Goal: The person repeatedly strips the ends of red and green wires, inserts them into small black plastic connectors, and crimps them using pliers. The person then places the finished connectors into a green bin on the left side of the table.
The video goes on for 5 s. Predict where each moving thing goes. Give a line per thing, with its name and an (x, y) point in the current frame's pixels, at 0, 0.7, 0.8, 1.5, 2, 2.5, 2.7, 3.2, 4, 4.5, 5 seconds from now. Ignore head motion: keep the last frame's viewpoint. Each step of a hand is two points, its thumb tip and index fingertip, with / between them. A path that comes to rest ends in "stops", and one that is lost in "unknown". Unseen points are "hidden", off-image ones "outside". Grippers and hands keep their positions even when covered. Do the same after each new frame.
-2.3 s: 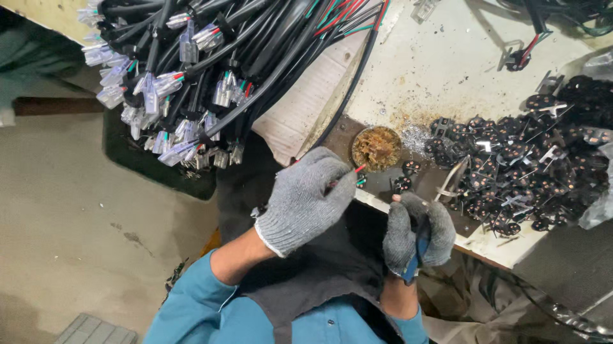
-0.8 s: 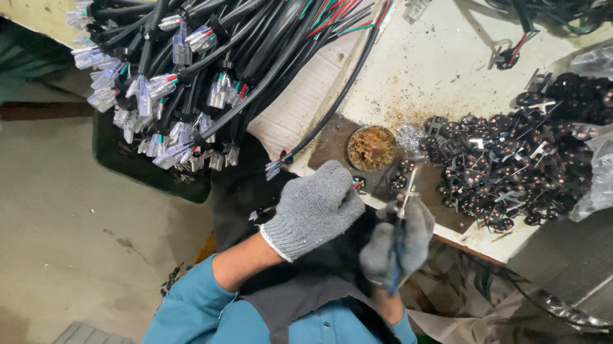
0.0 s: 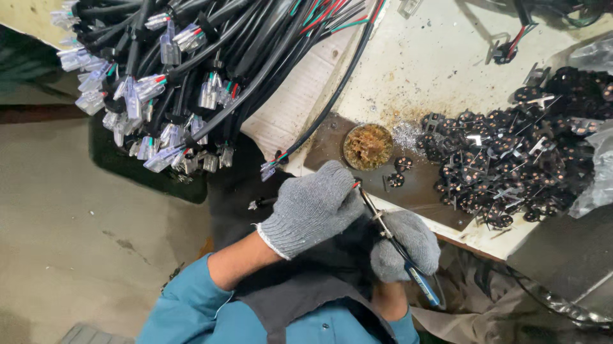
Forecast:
blue-handled soldering iron: (397, 245) (410, 243) (406, 242) (389, 246) (391, 245) (515, 297) (439, 230) (381, 213) (412, 213) (384, 212) (433, 222)
black cable with clear plug and colored wires: (306, 196) (307, 193) (306, 193) (306, 193) (306, 193) (306, 195) (306, 194) (294, 193) (296, 190) (294, 194) (293, 194)
small round black connector: (356, 183) (356, 183) (356, 183) (356, 183) (356, 183) (355, 187) (356, 188) (337, 177) (338, 176) (340, 182) (340, 183)
small round black connector: (396, 180) (396, 180) (396, 180) (396, 180) (396, 180) (396, 180) (396, 180) (370, 183) stops
left hand: (359, 198)/(344, 192) (358, 202)/(340, 195) (359, 200)/(341, 194) (360, 200)/(343, 194) (359, 198)/(341, 192) (359, 196)/(345, 189) (360, 194)/(345, 188) (338, 182)/(323, 179) (341, 184)/(324, 184) stops
right hand: (385, 236)/(388, 220) (403, 236)/(404, 216) (399, 235)/(401, 218) (384, 228)/(386, 216) (389, 229)/(389, 215) (448, 236)/(456, 230) (432, 204)/(460, 190) (369, 193)/(386, 188) (401, 190)/(412, 180) (379, 207)/(380, 192) (414, 201)/(425, 197)

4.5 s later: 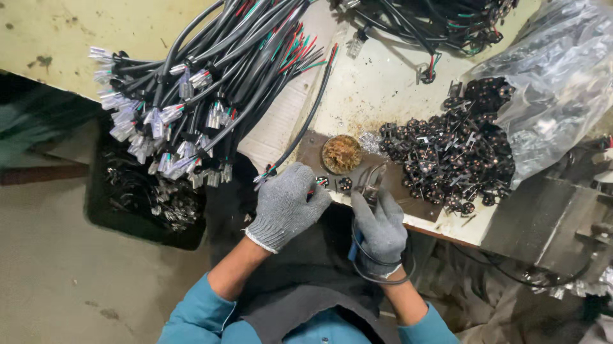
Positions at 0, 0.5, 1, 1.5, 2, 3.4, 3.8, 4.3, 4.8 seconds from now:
blue-handled soldering iron: (364, 210) (405, 211) (371, 193) (360, 216) (381, 224) (388, 212) (411, 171) (402, 215) (389, 214)
small round black connector: hidden hidden hidden hidden hidden hidden hidden (390, 196) (374, 196)
right hand: (360, 208)/(357, 192) (387, 197)/(394, 191) (363, 194)/(361, 178) (346, 213)/(349, 201) (373, 217)/(366, 203) (373, 194)/(378, 188) (400, 159)/(409, 144) (385, 203)/(395, 195) (373, 198)/(380, 189)

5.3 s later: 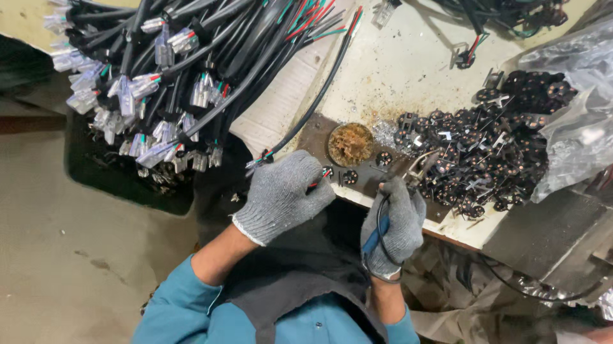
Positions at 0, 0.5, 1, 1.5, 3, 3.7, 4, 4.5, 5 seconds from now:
blue-handled soldering iron: (396, 201) (378, 205) (384, 199) (379, 216) (418, 231) (419, 224) (397, 220) (389, 227) (392, 221)
black cable with clear plug and colored wires: (283, 191) (283, 197) (285, 195) (272, 204) (428, 38) stops
black cable with clear plug and colored wires: (322, 95) (322, 95) (322, 95) (322, 95) (277, 228) (315, 229) (312, 226) (305, 230) (306, 223)
small round black connector: (327, 172) (327, 167) (326, 169) (311, 184) (470, 80) stops
left hand: (330, 184)/(311, 182) (331, 184)/(312, 180) (330, 182)/(311, 181) (305, 199)/(293, 183) (303, 213)/(320, 198) (345, 225)/(342, 217) (339, 226)/(338, 225) (327, 249)/(328, 231) (338, 215)/(337, 211)
right hand: (384, 190)/(388, 182) (371, 205)/(377, 187) (377, 190)/(381, 178) (376, 197)/(390, 194) (396, 234)/(423, 213) (380, 216)/(421, 200) (355, 219)/(390, 195) (349, 225)/(387, 206) (352, 218)/(391, 201)

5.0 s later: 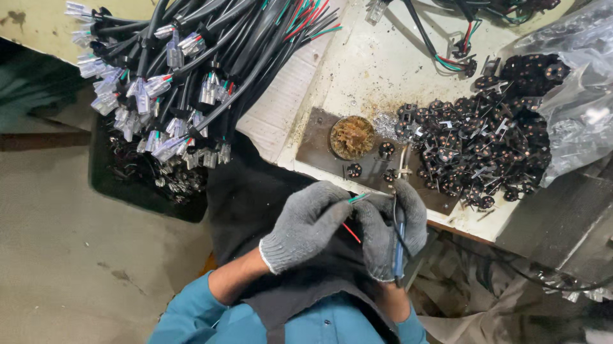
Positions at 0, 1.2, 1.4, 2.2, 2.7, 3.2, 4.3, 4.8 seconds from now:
blue-handled soldering iron: (400, 212) (417, 205) (371, 196) (393, 229) (378, 236) stops
black cable with clear plug and colored wires: (314, 215) (301, 194) (303, 182) (308, 197) (302, 194) stops
left hand: (345, 207)/(345, 203) (336, 173)/(333, 168) (339, 158)/(332, 155) (346, 182)/(340, 175) (350, 189)/(338, 181) stops
right hand: (360, 211)/(398, 193) (380, 186)/(418, 175) (353, 186)/(364, 177) (380, 217)/(381, 208) (374, 216)/(376, 210) stops

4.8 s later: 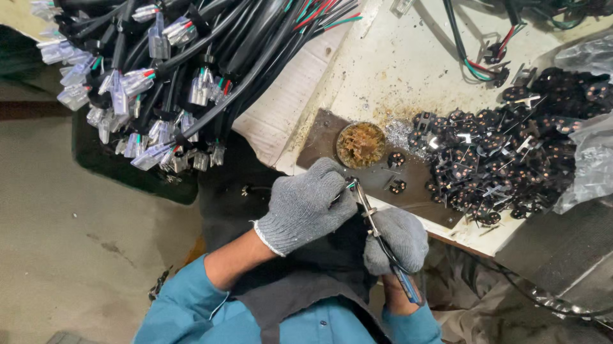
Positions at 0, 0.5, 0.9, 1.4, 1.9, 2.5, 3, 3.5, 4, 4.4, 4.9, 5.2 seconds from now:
blue-handled soldering iron: (382, 243) (411, 239) (419, 212) (421, 211) (423, 211) (439, 267) (397, 232) (416, 212) (373, 213) stops
black cable with clear plug and colored wires: (302, 195) (302, 193) (301, 193) (299, 192) (299, 192) (297, 195) (307, 215) (307, 210) (301, 200) stops
small round black connector: (351, 183) (353, 185) (353, 186) (350, 185) (349, 185) (350, 189) (357, 205) (350, 198) (344, 196) (352, 187) (349, 182) (348, 182)
small round black connector: (397, 186) (397, 186) (396, 186) (394, 185) (395, 189) (410, 177) stops
left hand: (354, 196)/(340, 190) (351, 188)/(337, 188) (352, 189)/(337, 188) (350, 188)/(338, 185) (352, 190)/(338, 187) (339, 220)/(342, 196) (349, 234)/(347, 216) (345, 209)/(340, 199) (333, 196)/(328, 194) (342, 195)/(336, 184) (350, 198)/(332, 189) (347, 199)/(332, 189)
right hand: (379, 226)/(376, 216) (406, 231)/(404, 212) (424, 224)/(442, 198) (389, 189)/(430, 179) (393, 191)/(433, 185) (422, 242)/(450, 239) (360, 226)/(391, 216) (383, 197)/(423, 198) (338, 203)/(364, 190) (351, 194)/(364, 187) (354, 192)/(363, 189) (355, 190)/(362, 186)

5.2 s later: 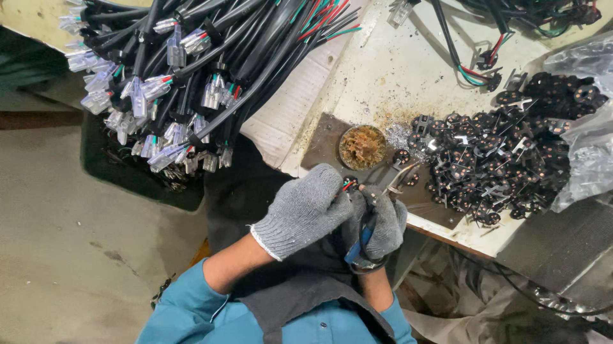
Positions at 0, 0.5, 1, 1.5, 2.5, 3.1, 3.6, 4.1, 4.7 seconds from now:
blue-handled soldering iron: (376, 214) (404, 244) (387, 244) (379, 249) (392, 241) (399, 237) stops
right hand: (357, 192)/(364, 189) (391, 230)/(396, 213) (378, 229)/(380, 216) (372, 229)/(373, 219) (378, 228)/(383, 212) (384, 222)/(384, 207) (392, 226)/(392, 207) (391, 225)/(390, 207) (385, 221)/(387, 207)

